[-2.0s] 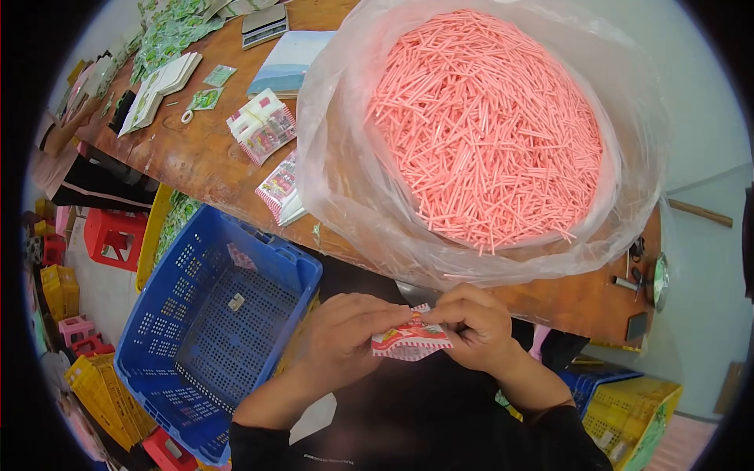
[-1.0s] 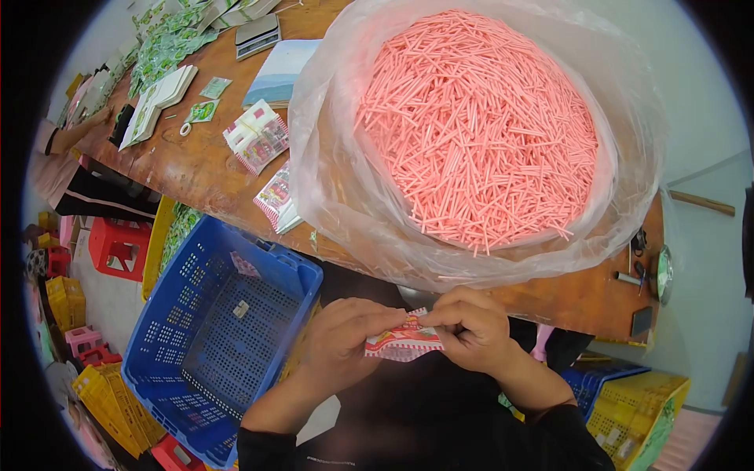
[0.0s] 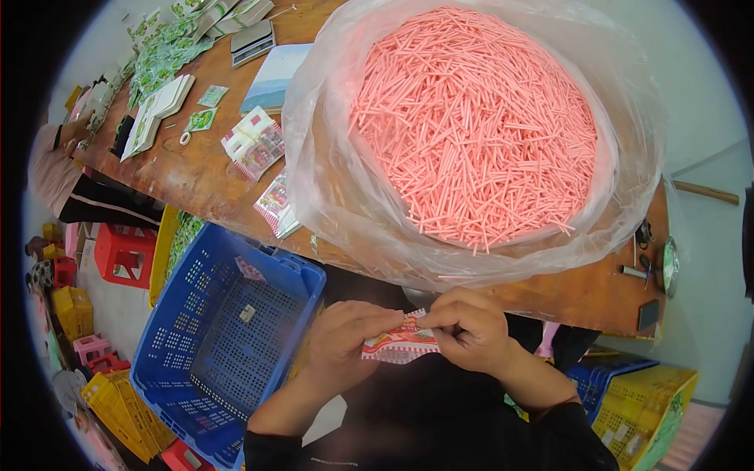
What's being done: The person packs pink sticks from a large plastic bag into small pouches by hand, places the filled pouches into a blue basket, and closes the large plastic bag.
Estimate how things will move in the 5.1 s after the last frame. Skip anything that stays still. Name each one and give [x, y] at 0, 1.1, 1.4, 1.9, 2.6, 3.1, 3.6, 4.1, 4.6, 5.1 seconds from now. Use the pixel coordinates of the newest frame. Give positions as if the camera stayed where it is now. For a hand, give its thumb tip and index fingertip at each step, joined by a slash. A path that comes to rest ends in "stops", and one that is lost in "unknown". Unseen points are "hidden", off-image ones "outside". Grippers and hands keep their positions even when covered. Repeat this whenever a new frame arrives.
small red and white pouch: [402, 340] [252, 274] [249, 267] hidden hidden hidden [252, 273] stops
small red and white pouch: hidden hidden hidden hidden hidden [283, 180] [296, 222] [390, 253] [404, 219] [454, 144]
left hand: [400, 340]/[401, 317] [262, 282]/[258, 281] [264, 283]/[262, 278] [245, 239]/[243, 236] [280, 193]/[277, 191] [274, 181]/[269, 180] [272, 224]/[291, 222] [379, 254]/[376, 243] [392, 215]/[401, 200] [441, 144]/[463, 127]
right hand: [423, 331]/[421, 321] [477, 274]/[480, 269] [524, 209]/[529, 200] [576, 184]/[583, 181] [552, 247]/[559, 240] [537, 248]/[542, 240] [476, 219]/[496, 216] [421, 204]/[456, 199] [494, 141]/[487, 150] [493, 166]/[498, 164]

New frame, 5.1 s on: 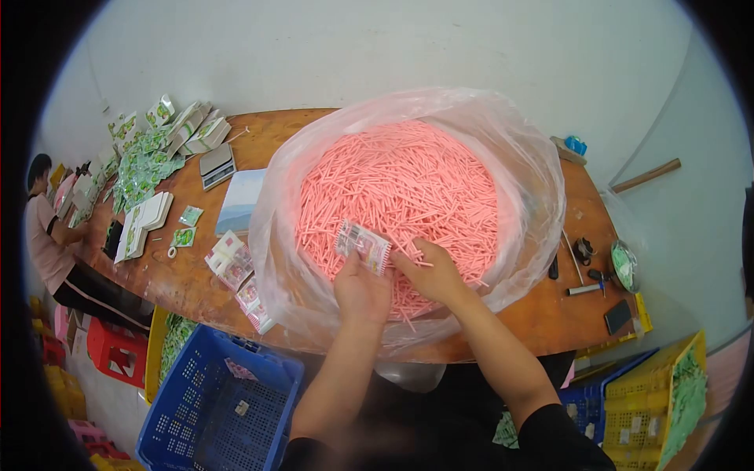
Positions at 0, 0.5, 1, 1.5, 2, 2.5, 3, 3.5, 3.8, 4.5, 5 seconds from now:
small red and white pouch: [364, 247] [374, 226] [415, 344] [413, 335] [406, 328] [402, 308] [406, 310] [417, 310] [404, 306] [408, 313] [416, 312]
bunch of pink sticks: hidden hidden hidden hidden [472, 202] [462, 205] [481, 203] [457, 233] [458, 224] [466, 221] [459, 238]
left hand: [355, 249]/[368, 233] [359, 227]/[363, 215] [404, 352]/[407, 344] [386, 336]/[388, 328] [403, 334]/[402, 317] [395, 310]/[397, 309] [398, 309]/[403, 306] [405, 302]/[405, 302] [397, 300]/[397, 302] [396, 304]/[397, 303] [406, 304]/[411, 298]
right hand: [395, 255]/[403, 251] [414, 257]/[424, 244] [489, 221]/[486, 208] [481, 222]/[489, 213] [462, 208]/[477, 219] [449, 202]/[461, 213] [468, 193]/[461, 216] [437, 225]/[434, 249] [438, 219]/[445, 229] [441, 221]/[443, 224] [458, 207]/[448, 231]

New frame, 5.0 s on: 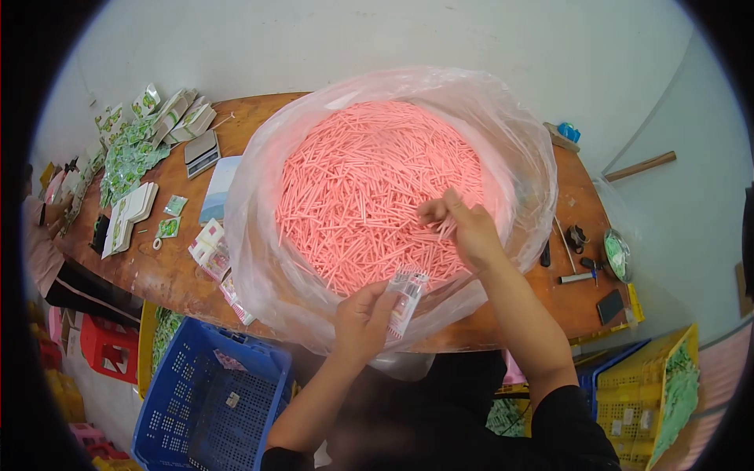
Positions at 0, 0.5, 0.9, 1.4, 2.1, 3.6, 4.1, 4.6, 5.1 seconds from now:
small red and white pouch: [402, 301] [407, 303] [407, 300] [403, 266] [394, 289] [242, 389] [247, 374] [244, 369] hidden
bunch of pink sticks: [448, 224] [422, 263] [418, 268] [403, 252] hidden hidden hidden hidden hidden
left hand: [391, 293]/[396, 287] [397, 296]/[398, 283] [395, 294]/[395, 284] [388, 267]/[390, 259] [392, 299]/[390, 284] [239, 392]/[235, 392] [243, 372]/[243, 375] [244, 367]/[242, 369] [216, 292]/[215, 291]
right hand: [446, 190]/[435, 216] [422, 222]/[417, 257] [416, 238]/[411, 268] [414, 215]/[389, 223] [392, 289]/[393, 282] [330, 403]/[324, 390] [383, 373]/[383, 366] [376, 352]/[375, 346] [413, 307]/[410, 303]

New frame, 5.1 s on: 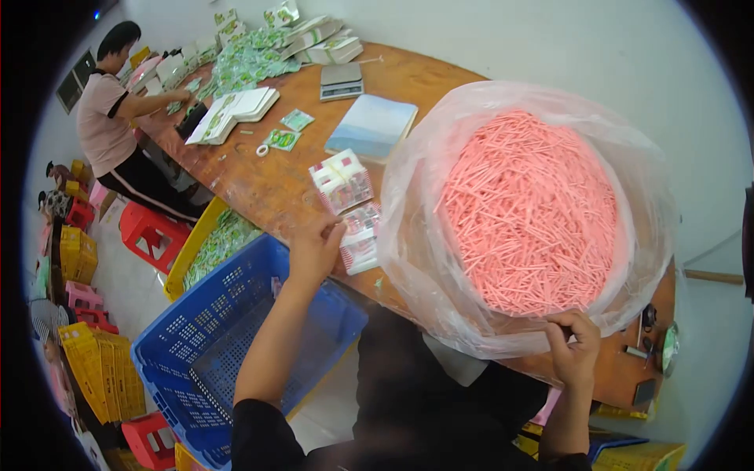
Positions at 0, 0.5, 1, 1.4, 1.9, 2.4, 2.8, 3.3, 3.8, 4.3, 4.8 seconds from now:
small red and white pouch: [359, 226] [357, 221] [420, 279] [509, 371] [507, 359] [555, 328] [541, 322] [536, 326] [530, 327] [521, 330] [528, 324]
left hand: [335, 228]/[332, 226] [352, 209]/[349, 211] [419, 289]/[418, 280] [506, 367]/[506, 353] [508, 354]/[510, 346] [561, 317]/[562, 305] [543, 316]/[543, 301] [538, 318]/[536, 303] [532, 320]/[532, 307] [524, 319]/[525, 309] [530, 316]/[531, 304]
right hand: [553, 327]/[553, 323] [591, 334]/[593, 331] [624, 245]/[621, 238] [618, 261]/[627, 261] [608, 250]/[618, 254] [611, 237]/[602, 246] [584, 256]/[596, 268] [573, 261]/[587, 263] [600, 237]/[615, 244] [580, 254]/[599, 252] [603, 235]/[606, 238]

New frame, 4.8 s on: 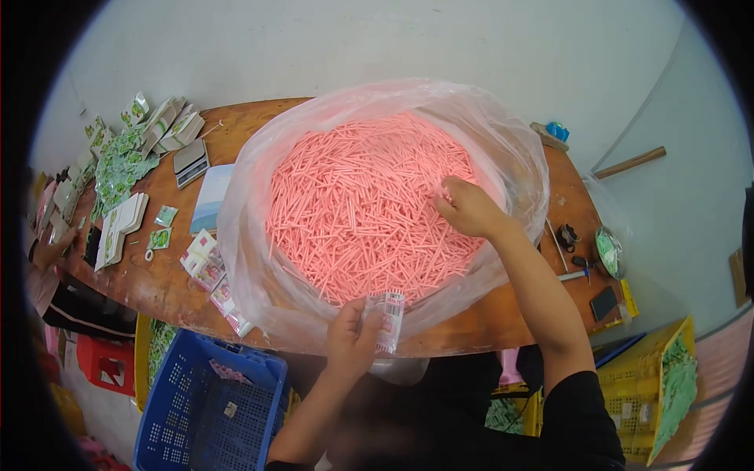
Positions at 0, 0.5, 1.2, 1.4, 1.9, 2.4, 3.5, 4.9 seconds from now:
small red and white pouch: [384, 320] [393, 310] [383, 314] [387, 315] [401, 319] [403, 320] [406, 316] [381, 306]
bunch of pink sticks: [442, 192] [448, 184] [456, 188] [440, 223] [415, 270] [419, 281] [419, 280] hidden
left hand: [379, 313]/[379, 301] [390, 302]/[390, 293] [376, 307]/[374, 297] [380, 308]/[377, 298] [394, 310]/[393, 306] [391, 314]/[398, 300] [398, 314]/[399, 293] [372, 295]/[374, 291]
right hand: [437, 199]/[447, 198] [429, 183]/[437, 200] [440, 183]/[450, 207] [434, 188]/[425, 223] [426, 219]/[409, 261] [434, 238]/[414, 271] [430, 236]/[409, 263] [394, 283]/[386, 272]

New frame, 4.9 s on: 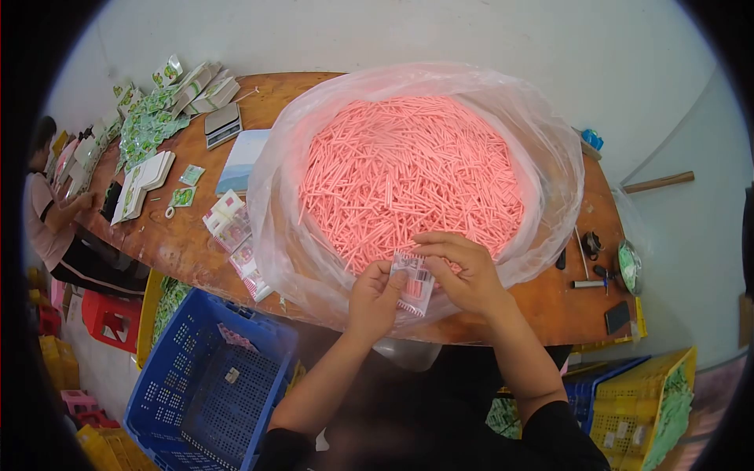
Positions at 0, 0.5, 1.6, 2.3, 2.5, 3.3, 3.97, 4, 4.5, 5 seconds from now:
small red and white pouch: [411, 283] [399, 292] [254, 353] hidden hidden hidden [272, 352] stops
small red and white pouch: hidden hidden hidden [248, 254] [246, 237] [277, 289] [404, 327] [404, 323] [430, 298] [434, 299]
bunch of pink sticks: hidden hidden hidden hidden hidden hidden hidden hidden [506, 182] [483, 251]
left hand: [402, 271]/[404, 268] [399, 301]/[398, 283] [251, 350]/[247, 352] [229, 261]/[228, 262] [245, 251]/[240, 249] [268, 289]/[267, 295] [396, 335]/[397, 329] [393, 334]/[396, 327] [420, 303]/[423, 286] [428, 301]/[435, 285]
right hand: [429, 260]/[422, 248] [437, 276]/[442, 267] [483, 283]/[486, 282] [460, 262]/[464, 257] [489, 274]/[492, 269] [519, 189]/[526, 193] [498, 184]/[512, 192] [499, 183]/[512, 192] [495, 185]/[506, 197] [463, 260]/[470, 252]

